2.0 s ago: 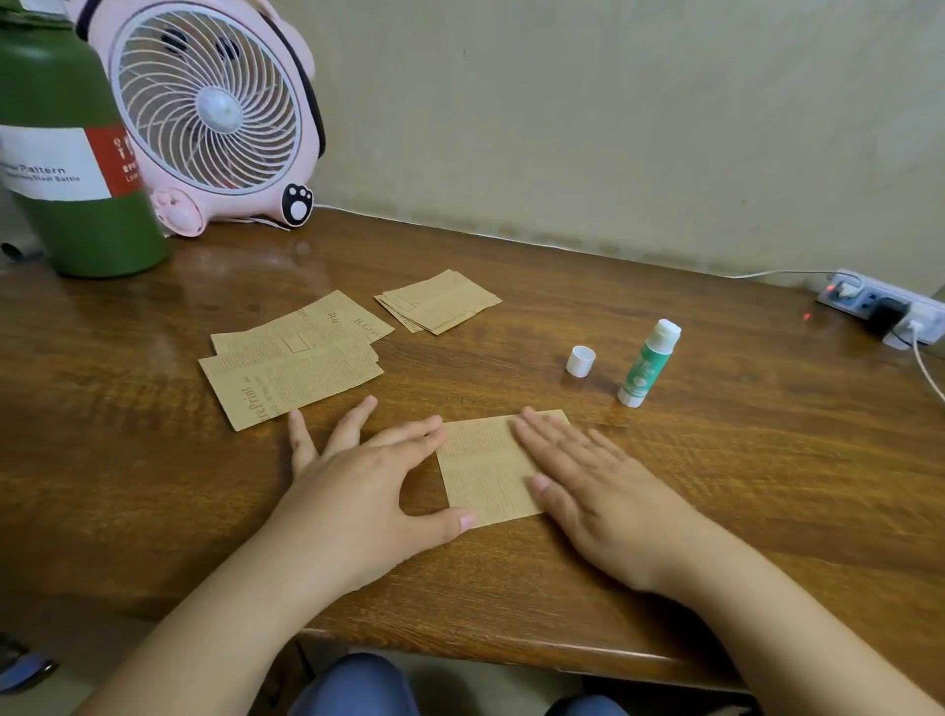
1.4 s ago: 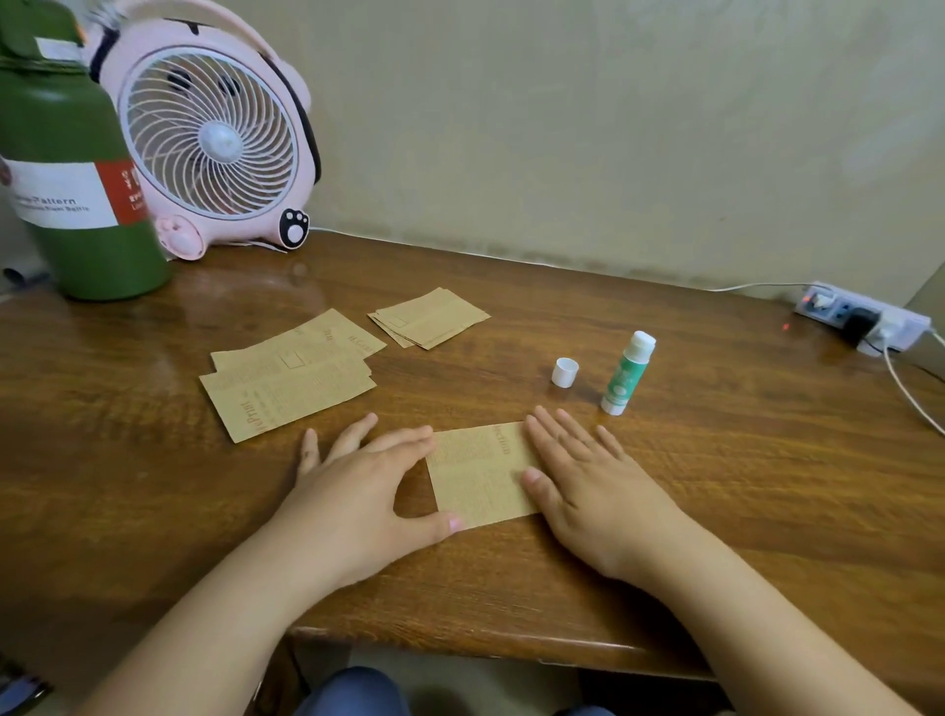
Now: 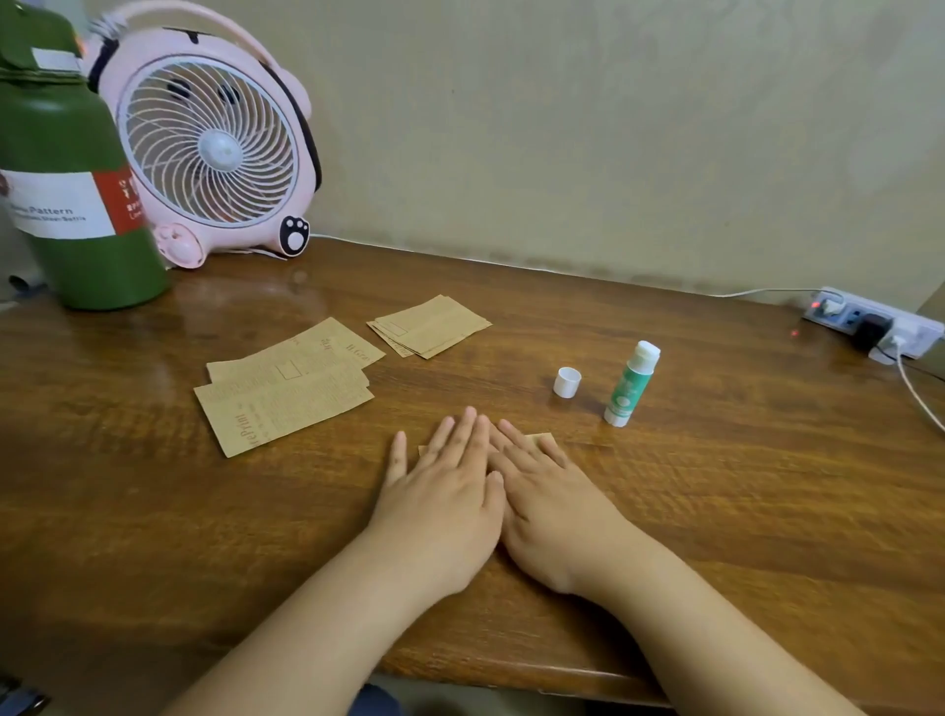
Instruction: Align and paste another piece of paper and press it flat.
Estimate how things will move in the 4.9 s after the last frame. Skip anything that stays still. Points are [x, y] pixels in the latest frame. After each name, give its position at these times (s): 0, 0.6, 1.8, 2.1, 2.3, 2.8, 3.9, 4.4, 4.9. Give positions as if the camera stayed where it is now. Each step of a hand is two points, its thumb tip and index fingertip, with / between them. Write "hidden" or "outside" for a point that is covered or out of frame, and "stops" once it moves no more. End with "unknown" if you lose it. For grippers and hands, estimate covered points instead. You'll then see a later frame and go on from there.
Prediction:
brown printed paper sheet: [492, 475] [500, 491] [514, 523] [502, 506] [492, 517] [493, 516] [415, 560] [324, 387] [319, 379]
left hand: [498, 455]/[488, 395] [474, 500]/[460, 407] [506, 525]/[497, 443] [485, 522]/[475, 438] [464, 532]/[473, 440] [467, 534]/[475, 444] [375, 618]/[384, 607] [270, 365]/[243, 312] [320, 376]/[335, 362]
right hand: [481, 478]/[464, 416] [544, 482]/[547, 414] [602, 488]/[555, 444] [492, 542]/[447, 491] [541, 516]/[510, 459] [571, 512]/[532, 469] [495, 505]/[456, 458] [421, 371]/[435, 325] [437, 337]/[446, 349]

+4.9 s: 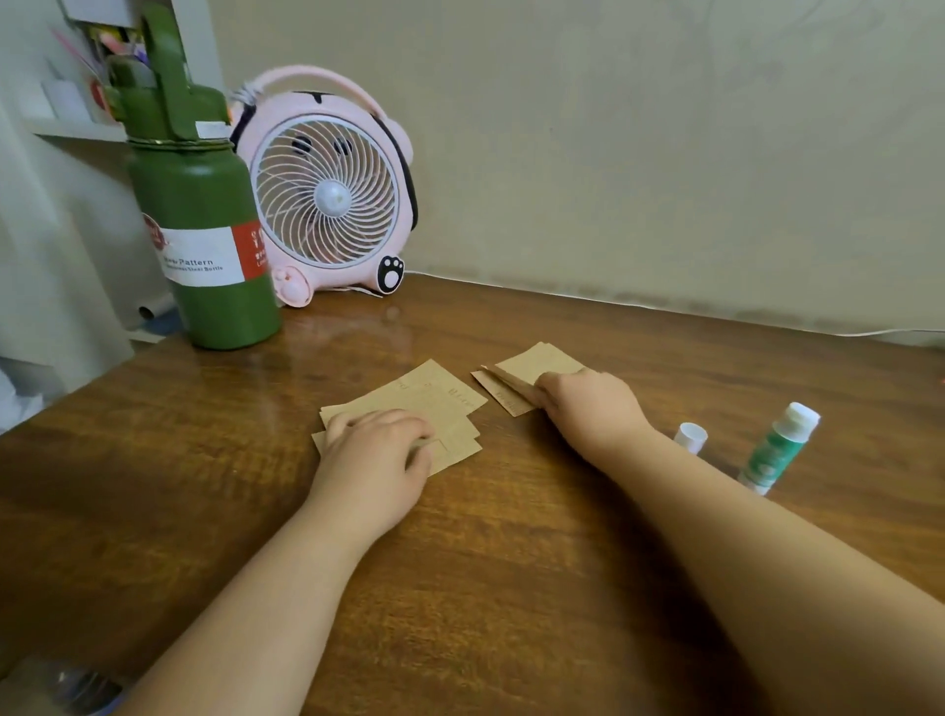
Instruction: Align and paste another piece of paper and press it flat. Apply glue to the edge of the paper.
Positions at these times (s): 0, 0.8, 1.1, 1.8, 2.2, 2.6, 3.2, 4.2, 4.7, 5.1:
brown printed paper sheet: [421, 424] [398, 428] stops
brown printed paper sheet: [537, 371] [610, 498] [665, 567] [648, 564] [640, 564] stops
green and white glue stick: [777, 449] [777, 449] [777, 449] [792, 463] [761, 501] [747, 505] [697, 461] [737, 499] [761, 515] [804, 524]
left hand: [430, 426]/[442, 410] [468, 433]/[480, 411] [660, 500]/[673, 495] [711, 566]/[697, 494] [700, 582]/[671, 478] [692, 577]/[660, 476] [693, 578]/[656, 476] [687, 583]/[652, 483] [685, 583]/[652, 482] [693, 577]/[639, 490]
right hand: [541, 384]/[548, 395] [635, 551]/[625, 531] [690, 618]/[672, 571] [791, 474]/[776, 436] [737, 503]/[747, 505] [721, 523]/[727, 522] [677, 475]/[679, 470] [713, 515]/[710, 507] [735, 534]/[734, 522] [780, 535]/[780, 529]

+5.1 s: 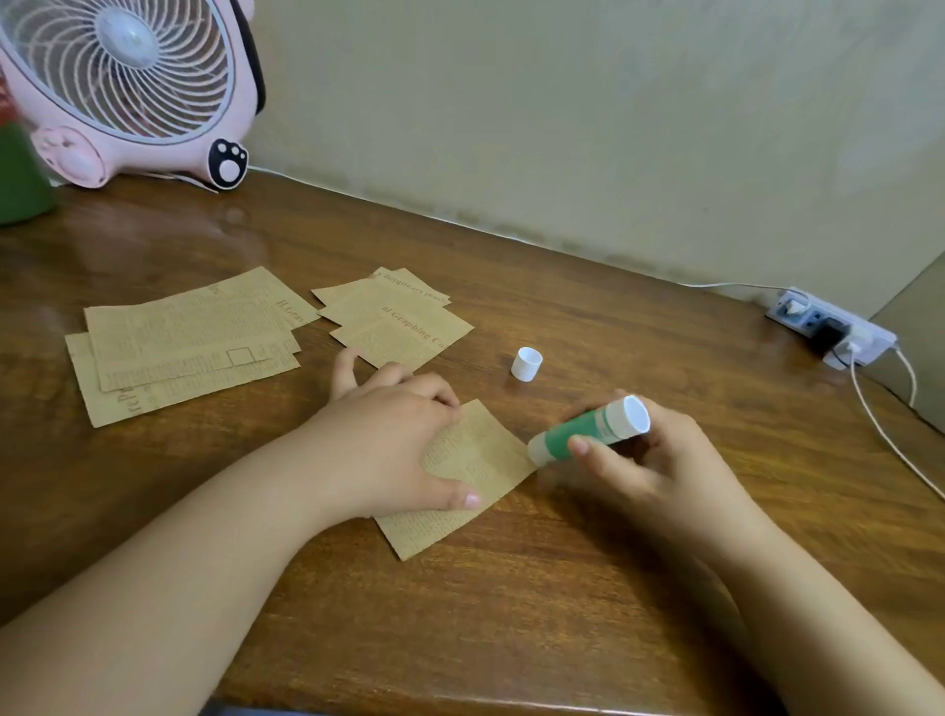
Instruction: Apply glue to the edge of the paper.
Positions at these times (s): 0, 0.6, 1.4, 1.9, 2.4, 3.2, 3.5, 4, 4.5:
brown printed paper sheet: [446, 475] [462, 512] [478, 492] [480, 492] [479, 490] [478, 490] [472, 495] [465, 487] [477, 490]
green and white glue stick: [586, 431] [566, 402] [528, 401] [544, 432] [554, 453] [583, 531] [653, 479] [596, 435] [571, 458]
left hand: [493, 487]/[467, 410] [500, 503]/[525, 428] [518, 501]/[502, 422] [514, 502]/[498, 428] [510, 503]/[498, 430] [506, 506]/[496, 431] [500, 473]/[474, 434] [531, 487]/[539, 450] [516, 491]/[533, 458]
right hand: [567, 442]/[568, 437] [545, 408]/[555, 416] [509, 419]/[506, 411] [516, 452]/[523, 446] [525, 473]/[527, 460] [555, 550]/[545, 527] [631, 489]/[627, 465] [569, 444]/[579, 444] [541, 475]/[547, 466]

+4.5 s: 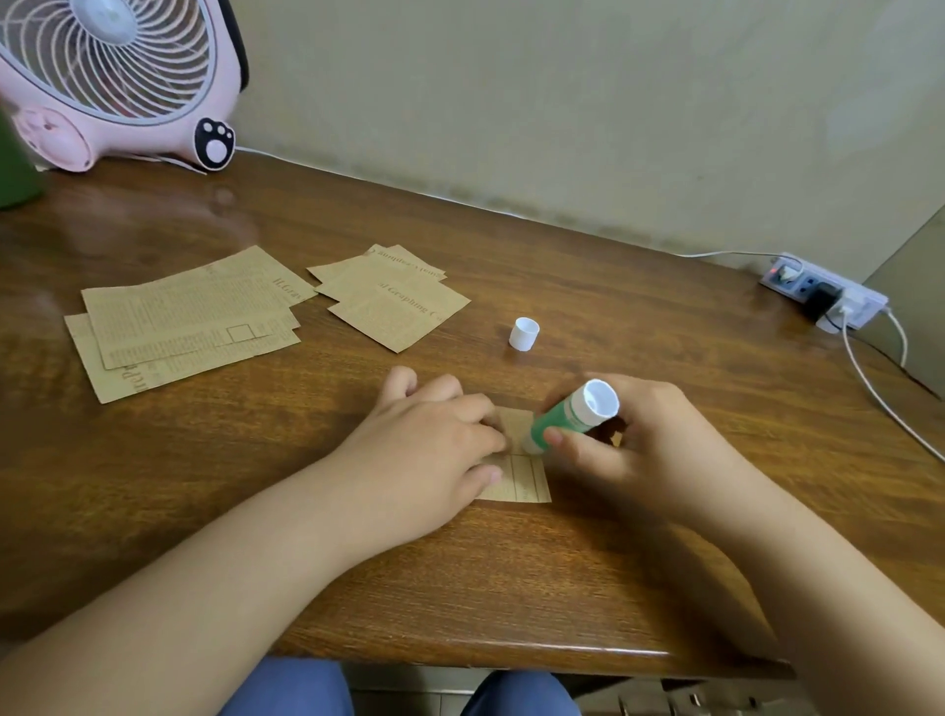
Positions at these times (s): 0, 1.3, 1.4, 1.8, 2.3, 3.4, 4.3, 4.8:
brown printed paper sheet: [480, 453] [534, 487] [534, 485] [534, 483] [535, 484] [528, 485] [502, 484] [499, 483]
green and white glue stick: [570, 416] [626, 399] [610, 395] [566, 386] [579, 390] [697, 491] [576, 434] [580, 485]
left hand: [517, 452]/[533, 421] [557, 443]/[523, 426] [556, 443]/[528, 415] [559, 489]/[537, 417] [563, 492]/[531, 430] [560, 484]/[491, 455] [529, 490]/[535, 445] [527, 475]/[539, 444]
right hand: [542, 434]/[547, 427] [598, 405]/[617, 408] [585, 401]/[598, 409] [547, 402]/[556, 400] [560, 411]/[561, 404] [676, 522]/[655, 482] [547, 456]/[553, 445] [561, 514]/[555, 491]

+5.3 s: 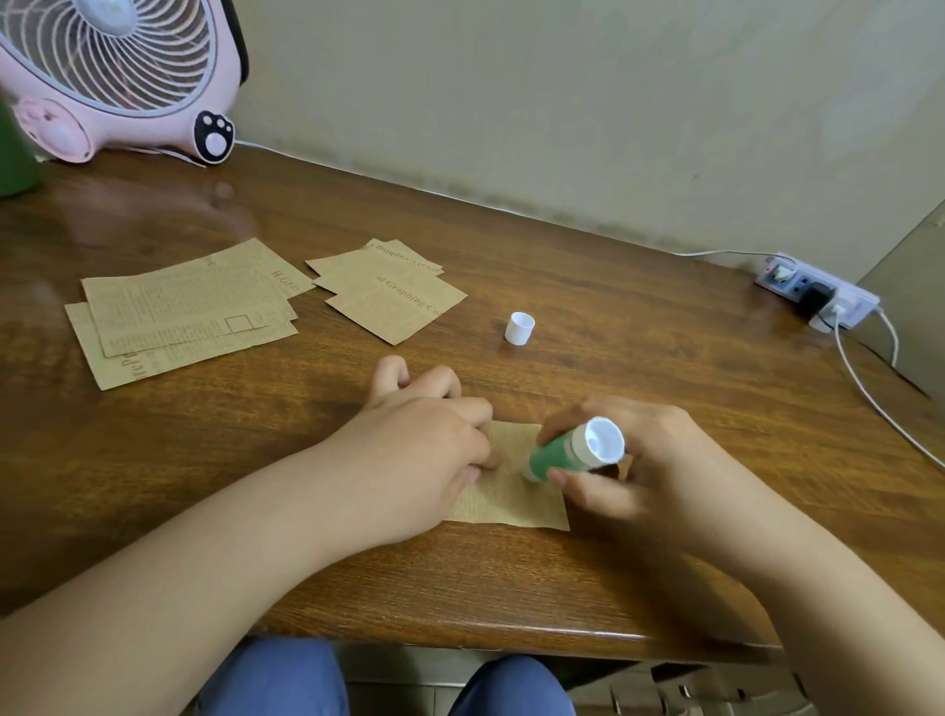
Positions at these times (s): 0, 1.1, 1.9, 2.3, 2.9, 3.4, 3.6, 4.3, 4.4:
brown printed paper sheet: [490, 472] [479, 474] [481, 468] [473, 464] [475, 459] [429, 470] [422, 472] [427, 446] [425, 442]
green and white glue stick: [573, 450] [533, 469] [564, 435] [512, 402] [535, 422] [525, 395] [546, 392] [466, 406] [482, 401]
left hand: [494, 454]/[508, 464] [473, 456]/[504, 451] [434, 455]/[470, 470] [411, 458]/[445, 473] [404, 461]/[440, 474] [371, 553]/[403, 498] [322, 585]/[380, 505] [351, 571]/[379, 497] [359, 568]/[379, 496]
right hand: [549, 477]/[545, 458] [507, 500]/[505, 478] [536, 463]/[526, 443] [486, 429]/[488, 427] [508, 445]/[509, 436] [492, 417]/[494, 411] [525, 418]/[520, 412] [440, 421]/[435, 412] [457, 417]/[449, 406]

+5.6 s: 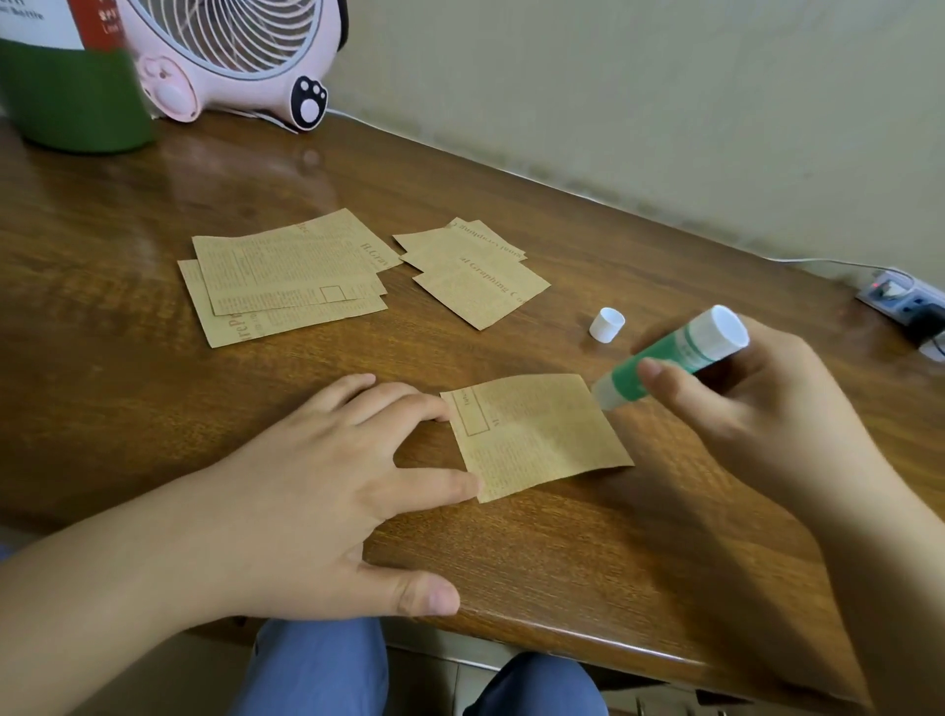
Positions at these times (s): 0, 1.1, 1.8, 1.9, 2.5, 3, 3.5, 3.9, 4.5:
brown printed paper sheet: [534, 433] [522, 444] [517, 432] [529, 427] [534, 451] [514, 458] [549, 445] stops
green and white glue stick: [667, 357] [504, 378] [557, 350] [601, 349] [516, 371] [555, 382] [624, 375] [611, 415] [635, 430]
left hand: [463, 569]/[469, 488] [461, 572]/[471, 482] [466, 571]/[473, 485] [464, 567]/[473, 484] [482, 584]/[486, 493] [481, 590]/[491, 490] [481, 582]/[478, 495] [479, 584]/[476, 493] [470, 589]/[493, 490]
right hand: [637, 368]/[636, 367] [476, 394]/[494, 401] [524, 365]/[533, 369] [569, 357]/[576, 362] [489, 379]/[509, 389] [524, 394]/[529, 395] [588, 391]/[591, 393] [585, 427]/[591, 419] [604, 437]/[616, 432]

